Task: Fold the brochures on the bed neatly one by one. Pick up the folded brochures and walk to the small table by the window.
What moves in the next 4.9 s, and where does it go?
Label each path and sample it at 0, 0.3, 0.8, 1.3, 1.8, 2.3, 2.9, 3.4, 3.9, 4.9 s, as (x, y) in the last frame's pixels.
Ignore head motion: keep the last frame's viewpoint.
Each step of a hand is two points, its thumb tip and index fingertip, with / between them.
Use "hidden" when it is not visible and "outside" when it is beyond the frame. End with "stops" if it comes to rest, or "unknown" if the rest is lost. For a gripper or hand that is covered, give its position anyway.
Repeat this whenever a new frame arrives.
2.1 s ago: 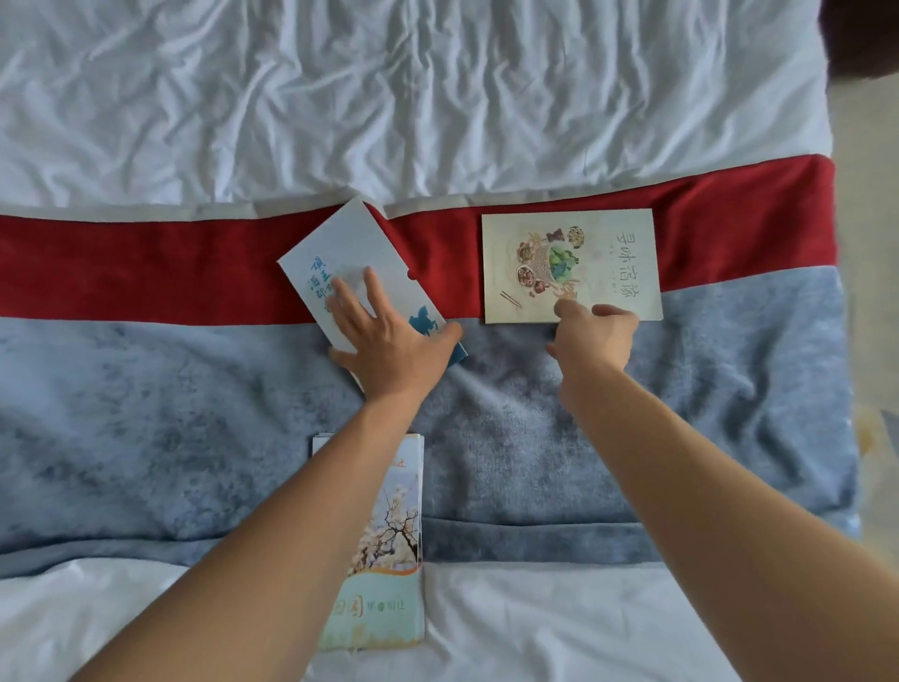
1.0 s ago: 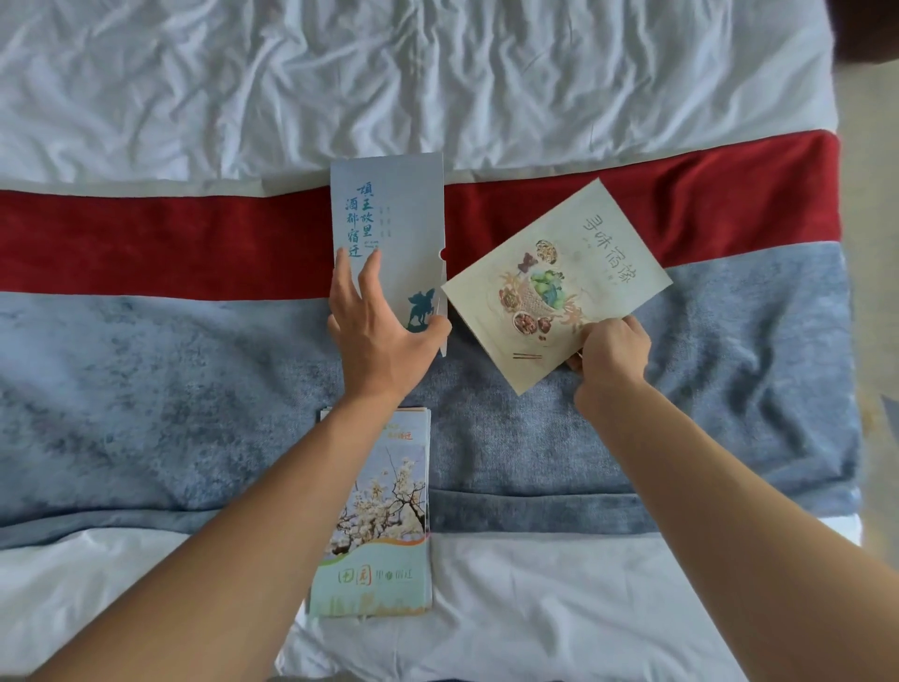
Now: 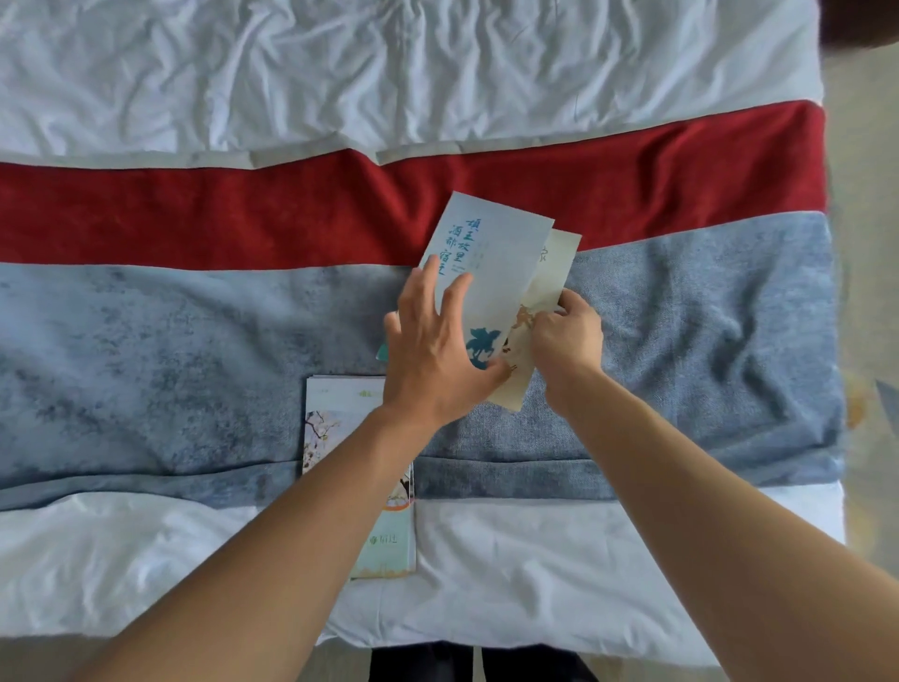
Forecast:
white and teal brochure with blue calligraphy: (475, 288) (489, 299) (407, 349) (354, 469) (359, 475) (360, 471) (359, 474) (357, 469) (305, 408) hidden
cream brochure with food illustration: (534, 309) (550, 278) (467, 330) (409, 432) (407, 404) (409, 532) (411, 443) (412, 441) (388, 355) hidden
left hand: (511, 354)/(463, 276) (530, 367)/(481, 294) (372, 363)/(344, 323) (324, 487)/(297, 444) (348, 505)/(348, 442) (345, 483)/(356, 443) (317, 486)/(301, 469) (311, 485)/(311, 472) (241, 409)/(233, 338) unknown
right hand: (549, 326)/(528, 302) (542, 318)/(528, 327) (471, 354)/(447, 345) (406, 474)/(413, 441) (387, 496)/(375, 426) (371, 437)/(368, 392) (390, 472)/(410, 455) (394, 471)/(400, 457) (366, 420)/(378, 303) unknown

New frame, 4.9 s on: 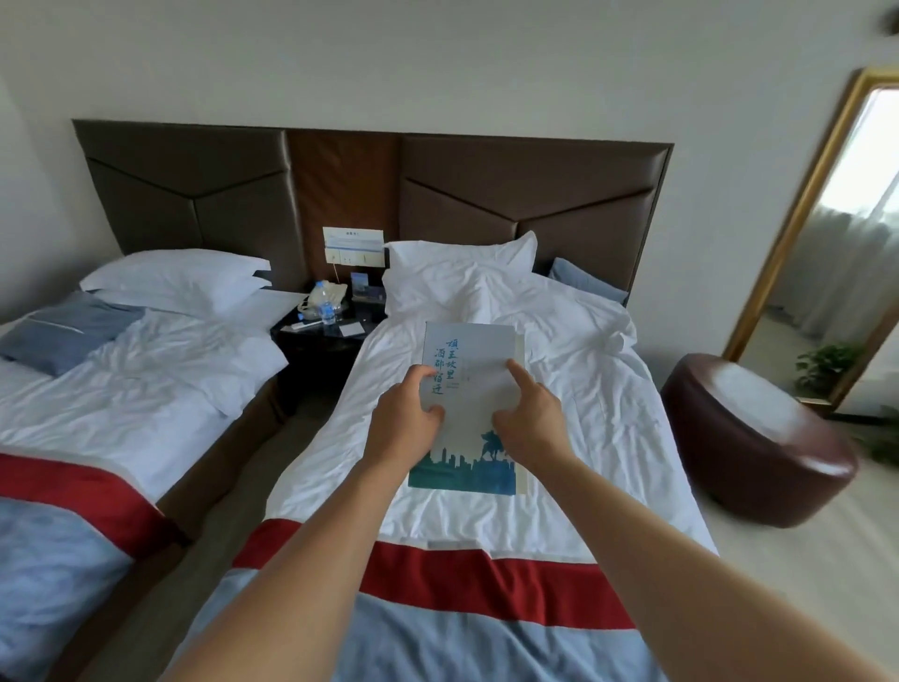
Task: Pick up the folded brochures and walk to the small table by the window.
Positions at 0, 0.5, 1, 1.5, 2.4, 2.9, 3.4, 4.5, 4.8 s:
white and teal brochure with blue calligraphy: (465, 408) (611, 408) outside hidden hidden hidden hidden outside outside
cream brochure with food illustration: (521, 352) (666, 501) outside hidden hidden hidden hidden hidden outside
left hand: (434, 405)/(436, 371) (574, 399)/(581, 363) outside unknown
right hand: (508, 414)/(510, 358) (661, 427)/(673, 364) outside unknown

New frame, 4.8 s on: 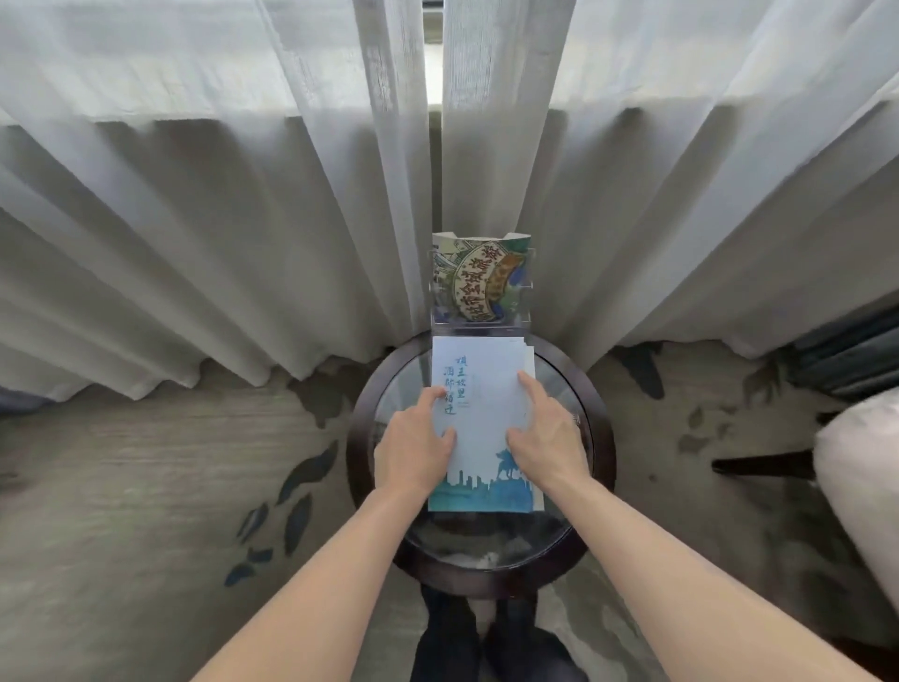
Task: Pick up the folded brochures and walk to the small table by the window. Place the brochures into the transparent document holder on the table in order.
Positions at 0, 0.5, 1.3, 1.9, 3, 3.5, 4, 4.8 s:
white and teal brochure with blue calligraphy: (480, 422) (474, 437) (475, 451) (476, 371) (484, 281) (480, 307) (480, 294) (480, 294)
cream brochure with food illustration: (530, 360) (514, 390) (510, 416) (525, 339) (535, 262) (527, 289) (524, 282) (524, 282)
left hand: (453, 419)/(442, 382) (448, 437)/(442, 406) (455, 441)/(442, 427) (444, 364)/(437, 355) (443, 268)/(440, 271) (445, 292)/(441, 291) (445, 336)/(443, 332) (459, 448)/(454, 444)
right hand: (514, 425)/(524, 372) (501, 438)/(507, 397) (499, 447)/(511, 422) (502, 372)/(519, 346) (515, 289)/(532, 258) (512, 317)/(523, 285) (507, 350)/(516, 325) (503, 452)/(515, 437)

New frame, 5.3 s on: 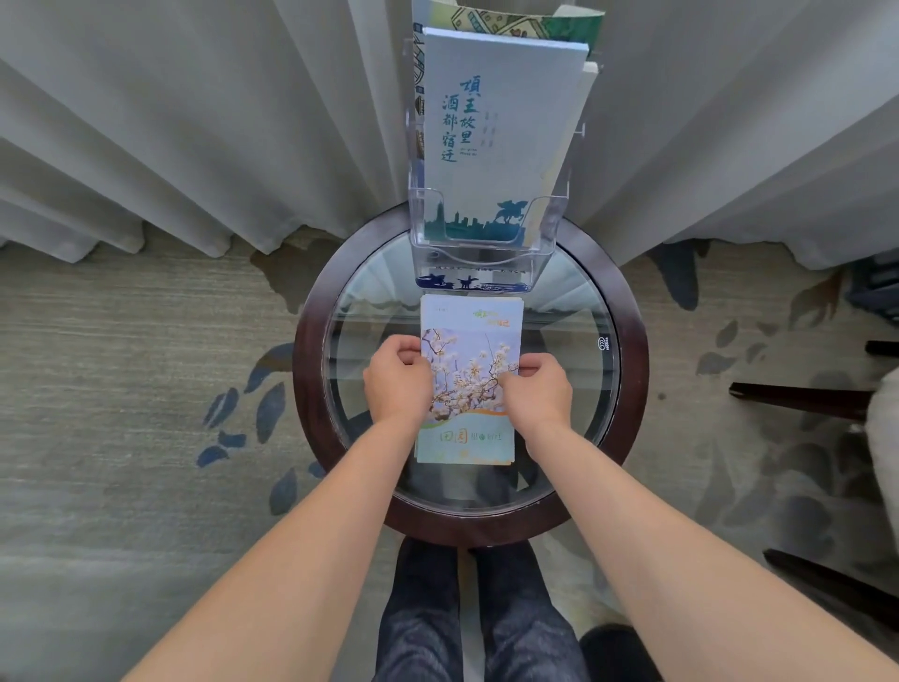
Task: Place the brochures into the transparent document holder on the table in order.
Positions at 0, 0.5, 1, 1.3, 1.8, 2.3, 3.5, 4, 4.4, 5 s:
stack of blossom-cover brochures: (468, 380) (480, 270) (478, 290) (486, 291) (484, 256) (517, 145) (507, 199) (514, 193) stops
left hand: (411, 362)/(427, 345) (402, 276)/(414, 263) (419, 289)/(435, 261) (439, 298)/(436, 261) (445, 266)/(442, 236) (464, 148)/(460, 119) (471, 197)/(434, 146) (479, 195)/(456, 159) (483, 200)/(459, 159) (454, 141)/(413, 84)
right hand: (506, 376)/(516, 362) (502, 301)/(534, 249) (494, 330)/(540, 278) (497, 331)/(536, 272) (498, 299)/(533, 237) (539, 215)/(579, 117) (542, 233)/(582, 174) (538, 223)/(577, 172) (538, 230)/(563, 174) (550, 163)/(601, 104)

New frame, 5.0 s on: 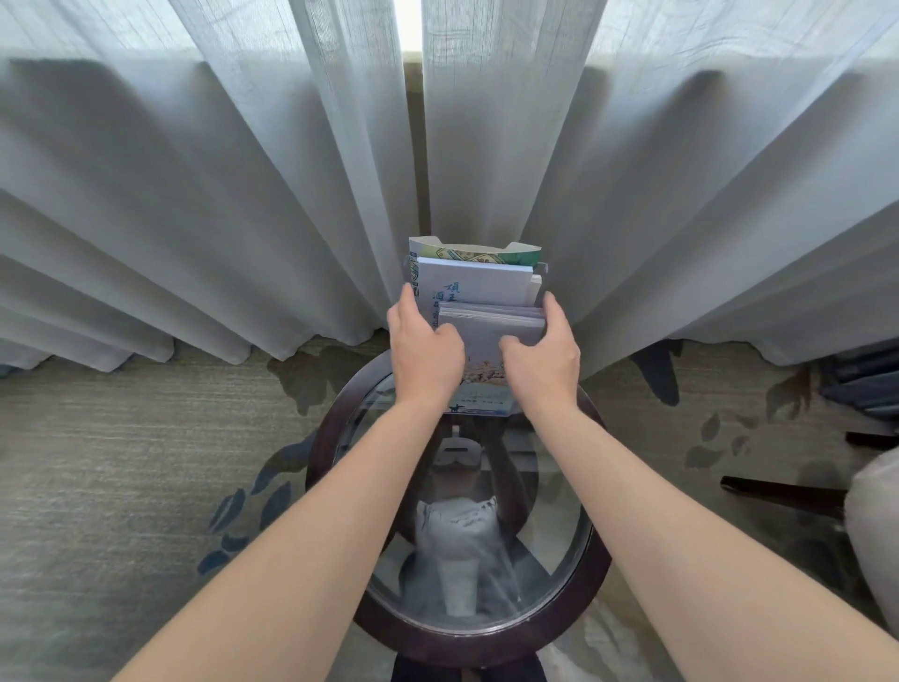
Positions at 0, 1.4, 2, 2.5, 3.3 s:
left hand: (439, 325)/(410, 283) (456, 343)/(429, 294) (459, 360)/(451, 297) (463, 363)/(443, 325) (455, 359)/(424, 321)
right hand: (512, 338)/(548, 292) (520, 347)/(556, 312) (525, 353)/(545, 307) (516, 364)/(523, 334) (515, 364)/(546, 330)

